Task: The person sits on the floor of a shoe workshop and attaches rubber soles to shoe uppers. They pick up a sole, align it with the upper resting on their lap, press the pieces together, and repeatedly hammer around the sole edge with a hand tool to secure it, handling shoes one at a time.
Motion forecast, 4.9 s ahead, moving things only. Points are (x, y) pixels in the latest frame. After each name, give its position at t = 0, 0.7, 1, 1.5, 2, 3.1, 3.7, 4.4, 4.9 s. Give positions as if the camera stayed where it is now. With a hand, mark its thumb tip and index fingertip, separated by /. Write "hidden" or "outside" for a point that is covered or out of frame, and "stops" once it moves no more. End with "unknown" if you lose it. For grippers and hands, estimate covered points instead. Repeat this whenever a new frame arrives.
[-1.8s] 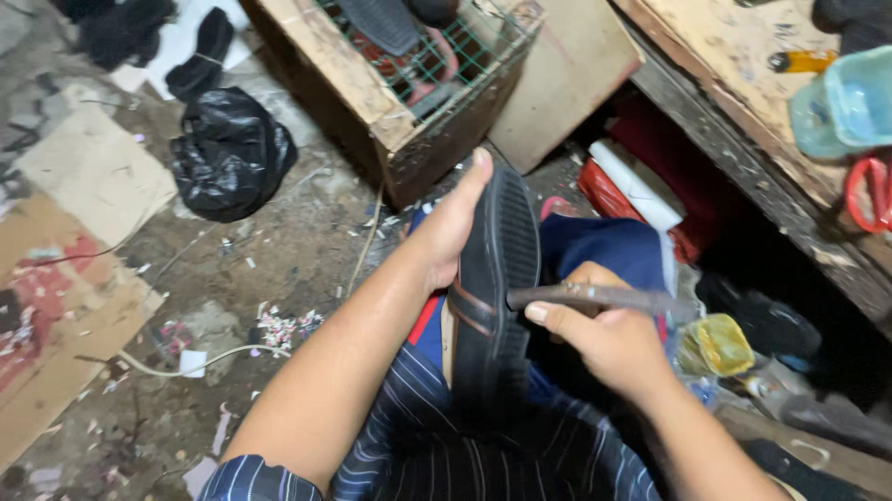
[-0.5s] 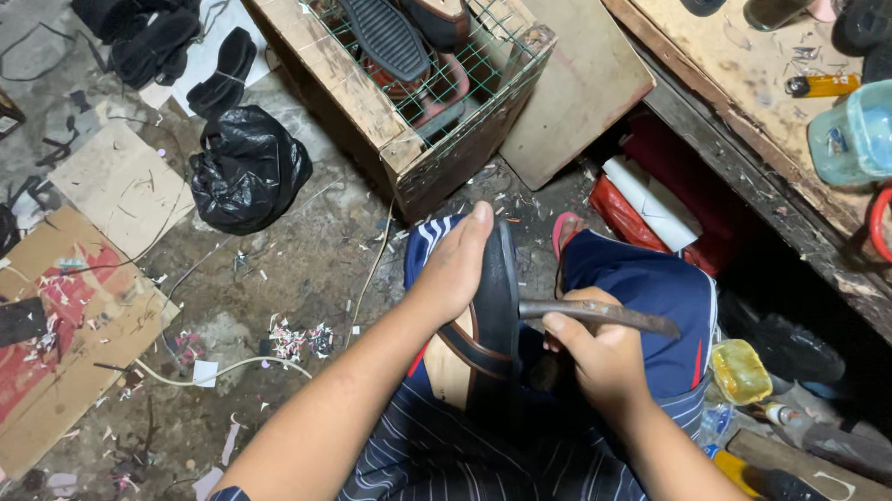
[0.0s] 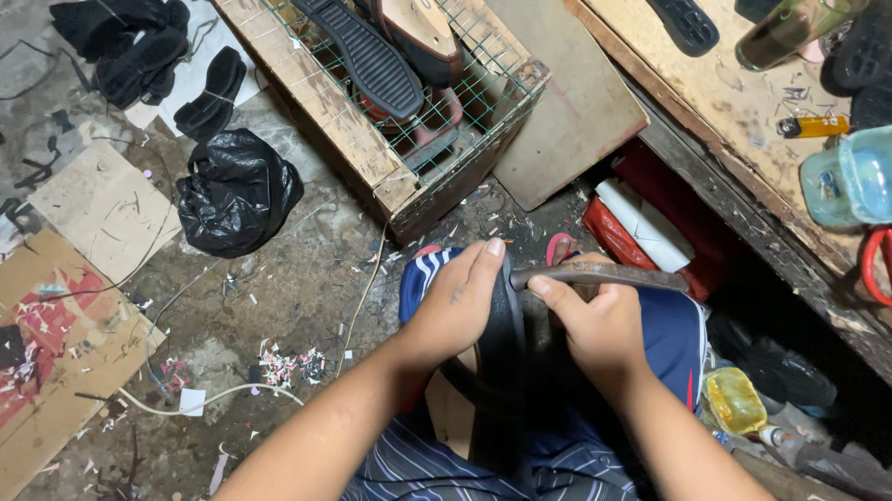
black shoe with brown-trimmed strap on a wooden last: (488, 369) (474, 365) (469, 367) (505, 328) (543, 351) (441, 366) (465, 333) (475, 295) (483, 315)
cobbler's hammer with long metal head and wooden handle: (592, 276) (580, 355) (570, 385) (662, 355) (657, 411) (553, 441) (560, 403) (596, 437) (599, 408)
left hand: (494, 242)/(510, 262) (465, 255)/(473, 284) (457, 259)/(467, 292) (538, 385)/(505, 262) (550, 386)/(556, 293) (389, 350)/(446, 334) (428, 334)/(473, 340) (504, 312)/(510, 311) (510, 343)/(506, 300)
right hand: (539, 288)/(551, 290) (522, 370)/(542, 370) (515, 416)/(534, 409) (597, 368)/(607, 359) (589, 405)/(609, 401) (485, 462)/(500, 452) (509, 402)/(516, 394) (517, 435)/(552, 443) (535, 407)/(562, 422)

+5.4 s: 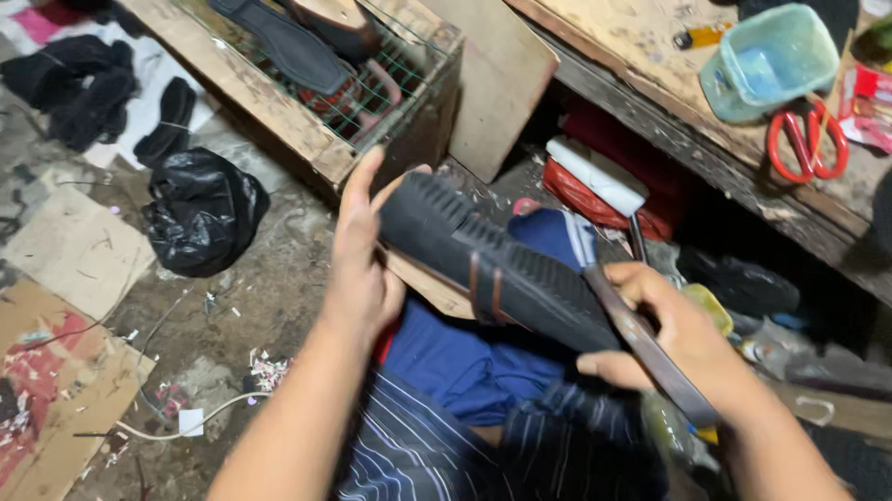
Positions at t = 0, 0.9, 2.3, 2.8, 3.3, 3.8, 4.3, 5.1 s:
black shoe with brown-trimmed strap on a wooden last: (495, 271) (495, 287) (455, 314) (453, 315) (464, 281) (506, 265) (513, 263) (518, 263)
cobbler's hammer with long metal head and wooden handle: (641, 338) (619, 272) (563, 288) (550, 256) (576, 234) (633, 250) (777, 248) (790, 292)
left hand: (379, 217)/(399, 170) (448, 204)/(445, 210) (463, 222)/(444, 229) (457, 233)/(440, 230) (419, 208)/(422, 206) (449, 266)/(437, 243) (440, 259)/(431, 238) (457, 255)/(439, 238)
right hand: (573, 360)/(606, 314) (564, 306)/(583, 297) (517, 332)/(538, 318) (498, 291)/(511, 290) (531, 284)/(532, 274) (598, 343)/(600, 311) (619, 357)/(614, 331) (580, 355)/(596, 327)

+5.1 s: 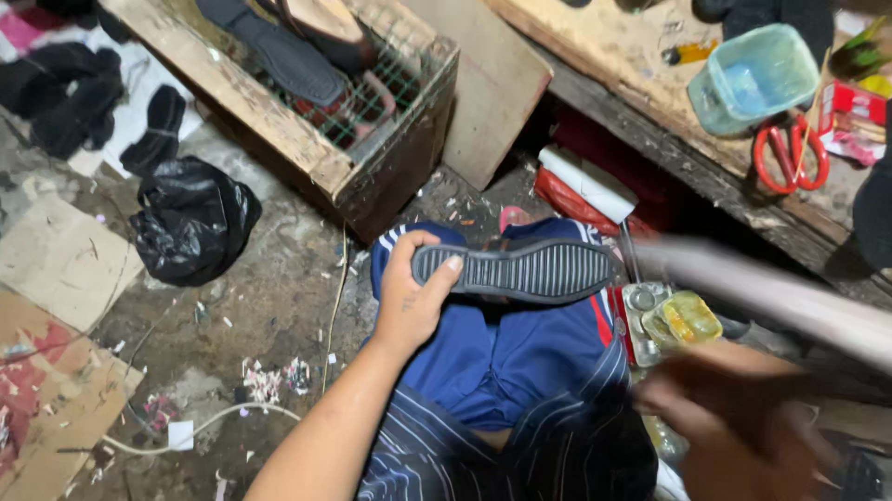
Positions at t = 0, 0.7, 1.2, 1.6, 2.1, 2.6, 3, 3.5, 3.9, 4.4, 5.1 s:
cobbler's hammer with long metal head and wooden handle: (780, 299) (732, 299) (570, 251) (644, 289) (598, 274) (826, 346) (887, 341) (603, 277) (765, 266) (560, 268) (631, 260)
left hand: (455, 264)/(437, 247) (453, 263)/(439, 249) (495, 314)/(499, 233) (481, 297)/(497, 248) (513, 282)/(555, 221) (506, 302)/(556, 236) (507, 311)/(555, 236) (528, 320)/(555, 225) (447, 265)/(437, 247) (449, 248)/(442, 244) (443, 251)/(434, 244)
right hand: (578, 363)/(593, 334) (621, 376)/(630, 364) (600, 356)/(607, 329) (624, 379)/(637, 353) (622, 378)/(629, 365) (716, 398)/(716, 402) (671, 396)/(679, 379) (598, 361)/(618, 347) (654, 355)/(636, 342) (570, 344)/(594, 331) (626, 368)/(628, 371)

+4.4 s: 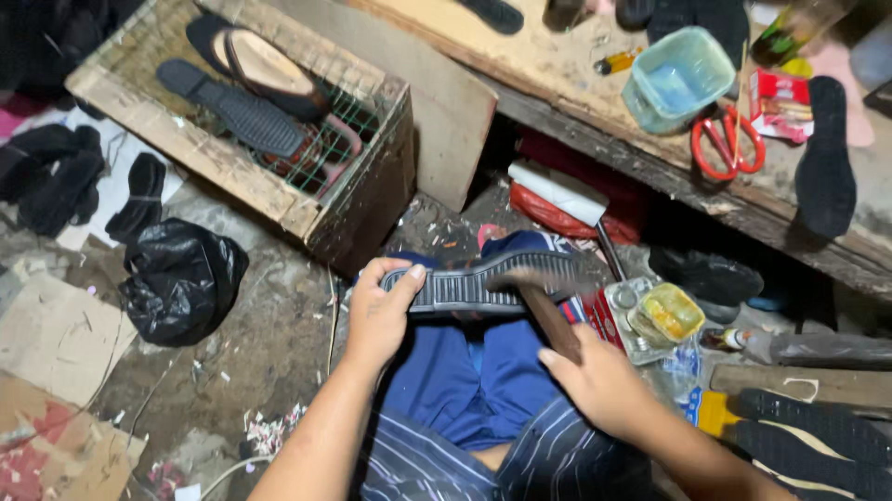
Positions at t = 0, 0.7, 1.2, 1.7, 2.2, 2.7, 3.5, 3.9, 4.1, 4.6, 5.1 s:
black shoe with brown-trimmed strap on a wooden last: (477, 287) (475, 289) (482, 289) (477, 290) (482, 288) (446, 309) (413, 342) (415, 345) (419, 354) (423, 349) (458, 355)
cobbler's hammer with long metal head and wooden handle: (530, 278) (594, 261) (696, 268) (583, 223) (605, 273) (633, 337) (482, 261) (478, 269) (498, 294) (486, 283) (600, 335)
left hand: (420, 274)/(414, 270) (415, 278)/(406, 272) (424, 280)/(414, 275) (437, 329)/(416, 274) (444, 331)/(421, 276) (407, 318)/(392, 250) (423, 279)/(425, 270) (414, 272)/(419, 270) (412, 275)/(419, 275) (413, 265)/(416, 263) (412, 288)/(418, 279)
right hand: (549, 351)/(572, 335) (605, 367)/(609, 370) (573, 363)/(570, 340) (576, 359)/(570, 357) (518, 377)/(534, 371) (585, 353)/(580, 312) (450, 298)/(463, 290) (444, 289)/(459, 298) (469, 312)/(476, 323) (450, 306)/(465, 304) (581, 369)/(572, 337)

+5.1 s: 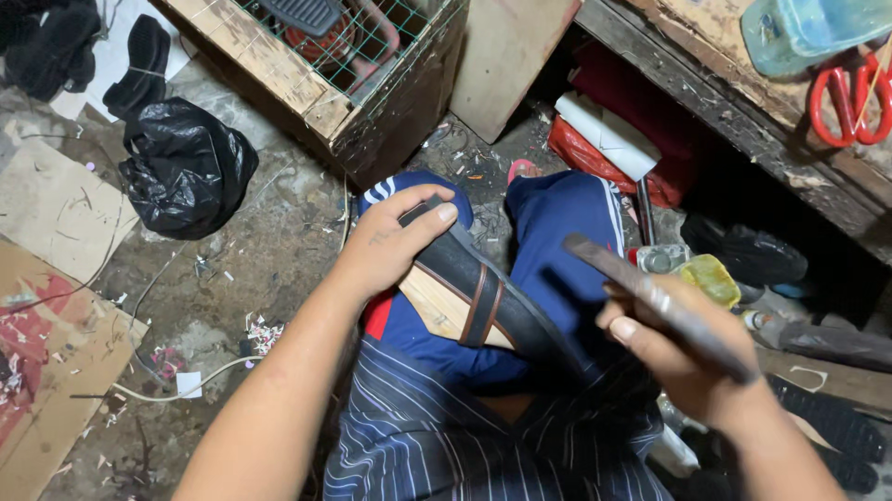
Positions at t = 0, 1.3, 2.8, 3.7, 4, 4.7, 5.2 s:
black shoe with brown-trimmed strap on a wooden last: (488, 296) (475, 289) (472, 288) (482, 293) (471, 292) (460, 290) (469, 288)
cobbler's hammer with long metal head and wooden handle: (652, 301) (559, 323) (559, 310) (613, 338) (629, 365) (513, 291) (554, 218)
left hand: (449, 216)/(455, 206) (456, 217)/(458, 207) (459, 216)/(460, 207) (455, 213)/(459, 206) (443, 202)/(452, 203) (444, 199)/(454, 210) (462, 250)/(454, 210)
right hand: (622, 333)/(617, 297) (529, 329)/(546, 320) (546, 315)/(553, 299) (578, 351)/(596, 335) (585, 366)/(591, 360) (505, 307)/(520, 296) (520, 230)/(521, 208)

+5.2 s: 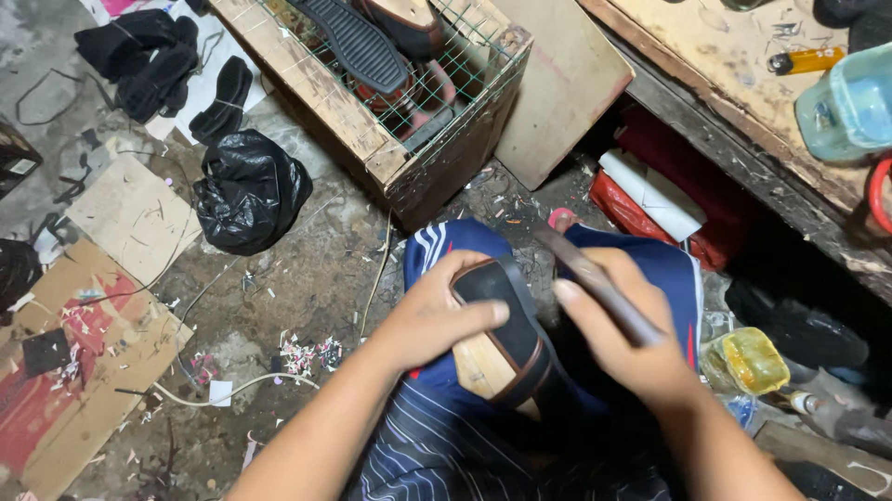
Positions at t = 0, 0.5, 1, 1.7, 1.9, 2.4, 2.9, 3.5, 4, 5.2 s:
black shoe with brown-trimmed strap on a wooden last: (505, 341) (516, 360) (541, 373) (531, 351) (508, 347) (488, 297) (535, 303) (540, 290) (539, 288) (455, 265)
cobbler's hammer with long metal head and wooden handle: (596, 284) (703, 418) (739, 407) (689, 362) (634, 366) (598, 395) (644, 405) (621, 392) (627, 398) (568, 410)
left hand: (502, 305)/(497, 263) (533, 391)/(545, 284) (555, 434)/(569, 331) (541, 415)/(583, 330) (527, 417)/(472, 331) (456, 328)/(508, 309) (525, 297)/(553, 300) (529, 292)/(556, 295) (526, 303)/(546, 291) (455, 323)/(449, 267)
right hand: (561, 292)/(564, 270) (624, 414)/(654, 405) (647, 418)/(677, 416) (580, 394)/(603, 318) (566, 400)/(588, 367) (541, 393)/(553, 372) (602, 397)/(633, 417) (583, 377)/(622, 390) (589, 387)/(624, 402) (526, 382)/(538, 381)

